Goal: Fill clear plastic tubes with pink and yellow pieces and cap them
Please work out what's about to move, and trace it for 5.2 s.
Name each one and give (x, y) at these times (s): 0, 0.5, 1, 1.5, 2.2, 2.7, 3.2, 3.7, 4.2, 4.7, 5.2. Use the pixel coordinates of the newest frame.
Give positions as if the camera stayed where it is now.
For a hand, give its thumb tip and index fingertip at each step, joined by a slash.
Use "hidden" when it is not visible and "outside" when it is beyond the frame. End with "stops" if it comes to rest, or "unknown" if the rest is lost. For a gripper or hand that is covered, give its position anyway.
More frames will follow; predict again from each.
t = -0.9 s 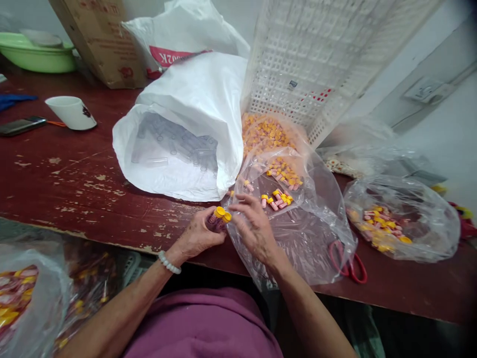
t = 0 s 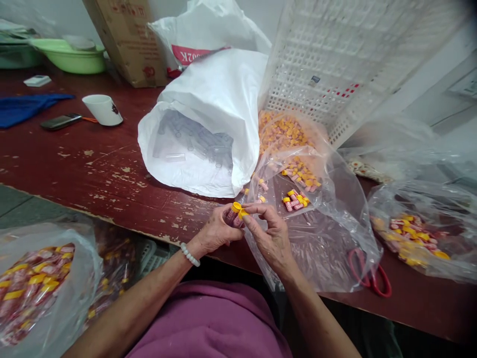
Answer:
bundle of clear plastic tubes: (236, 216) (235, 213) (239, 215) (239, 220) (206, 238) outside hidden hidden hidden hidden hidden
pink piece with yellow cap: hidden hidden (262, 201) (243, 223) hidden hidden hidden hidden hidden hidden hidden
left hand: (245, 233)/(244, 219) (241, 229)/(240, 219) (246, 231)/(244, 220) (248, 234)/(245, 223) (221, 246)/(221, 240) outside outside (169, 160)/(180, 156) (193, 152)/(202, 153) (186, 164)/(196, 161) (192, 165)/(194, 154)
right hand: (247, 217)/(246, 211) (276, 203)/(270, 194) (266, 200)/(267, 196) (237, 228)/(238, 214) (195, 258)/(196, 221) (200, 249)/(198, 226) (213, 208)/(206, 198) (214, 163)/(218, 158) (220, 164)/(219, 159) (218, 169)/(214, 163) (205, 171)/(204, 164)

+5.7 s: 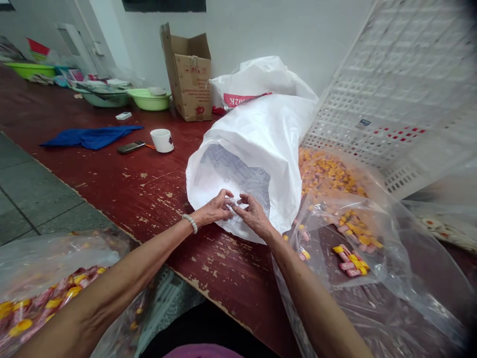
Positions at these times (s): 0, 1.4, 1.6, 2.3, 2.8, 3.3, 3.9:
bundle of clear plastic tubes: (232, 204) (241, 216) (241, 214) (222, 213) (222, 210) (236, 216) (252, 231)
left hand: (233, 216)/(234, 198) (243, 218)/(241, 210) (245, 220)/(246, 204) (231, 220)/(229, 206) (233, 212)/(230, 206) (245, 229)/(243, 207) (265, 242)/(256, 217)
right hand: (233, 206)/(239, 196) (245, 207)/(241, 207) (248, 204)/(244, 203) (258, 198)/(258, 196) (250, 202)/(250, 193) (247, 220)/(247, 207) (258, 246)/(261, 215)

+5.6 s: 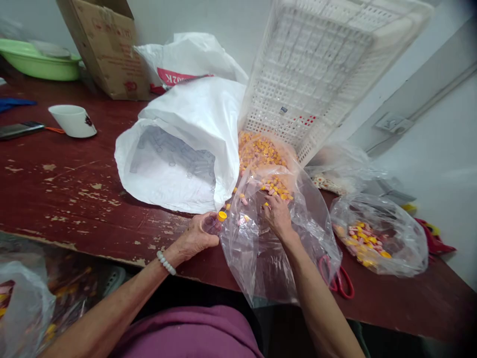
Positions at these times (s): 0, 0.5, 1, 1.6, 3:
pink piece with yellow cap: hidden (242, 209) (226, 226) (215, 224) hidden
right hand: (267, 211)/(261, 202) (247, 207)/(248, 201) (235, 226)/(230, 223) (266, 208)/(266, 205) (277, 219)/(272, 218)

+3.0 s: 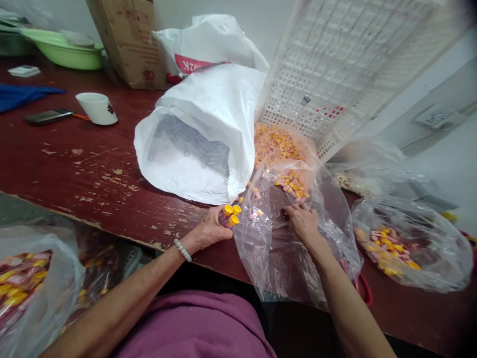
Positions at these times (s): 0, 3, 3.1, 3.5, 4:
right hand: (290, 212)/(285, 212) (212, 171)/(206, 168) (209, 174)/(203, 169) (199, 178)/(199, 167) (192, 182)/(196, 167)

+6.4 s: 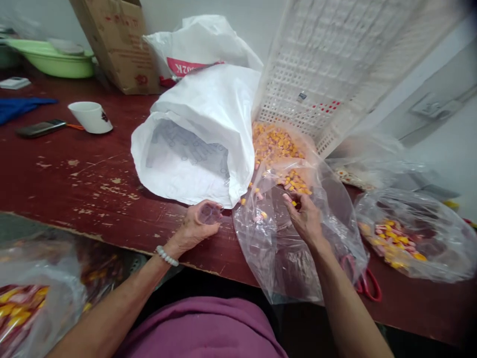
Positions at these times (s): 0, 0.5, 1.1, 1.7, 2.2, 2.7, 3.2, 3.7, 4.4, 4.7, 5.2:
bundle of clear plastic tubes: (209, 214) (220, 223) (197, 216) (202, 217) (223, 235) (223, 230) (201, 224) (199, 222) (216, 221) (218, 224) (220, 226)
pink piece with yellow cap: (291, 201) (231, 218) (207, 210) (213, 212) (223, 219) (234, 227) (211, 218) (208, 215) (225, 215) (227, 218) (230, 220)
pink piece with yellow cap: (262, 214) (262, 214) (262, 214) (259, 217) (235, 226) (225, 224) (200, 216) (197, 215) (215, 214) (217, 217) (221, 219)
pink piece with yellow cap: hidden hidden hidden hidden hidden hidden hidden hidden (283, 197) (270, 198) (225, 229)
left hand: (220, 225)/(220, 210) (225, 237)/(232, 222) (211, 227)/(208, 212) (214, 229)/(213, 216) (224, 245)/(234, 232) (223, 243)/(229, 234) (208, 234)/(209, 223) (208, 233)/(208, 223) (220, 233)/(222, 222) (224, 237)/(226, 224) (232, 242)/(227, 231)
right hand: (285, 200)/(285, 197) (249, 219)/(240, 205) (280, 214)/(280, 215) (259, 216)/(256, 215) (239, 229)/(226, 217) (261, 230)/(241, 222) (262, 188)/(265, 187) (241, 188)/(242, 188) (281, 198)/(278, 196) (271, 198)/(274, 193) (227, 237)/(228, 229)

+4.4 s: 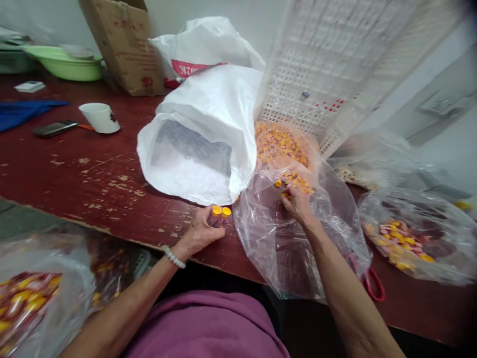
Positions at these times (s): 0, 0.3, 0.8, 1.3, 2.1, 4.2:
bundle of clear plastic tubes: (218, 217) (220, 220) (222, 222) (220, 216) (233, 227) hidden
pink piece with yellow cap: (285, 196) (271, 195) (226, 224) (222, 217) hidden hidden
left hand: (222, 229)/(224, 218) (225, 233)/(228, 220) (233, 237)/(228, 227) (228, 231)/(228, 220) (230, 239)/(233, 234) outside
right hand: (282, 197)/(280, 194) (271, 195)/(275, 190) (228, 232)/(229, 224) (290, 205)/(287, 202) (255, 195)/(252, 185) (208, 177)/(202, 170)

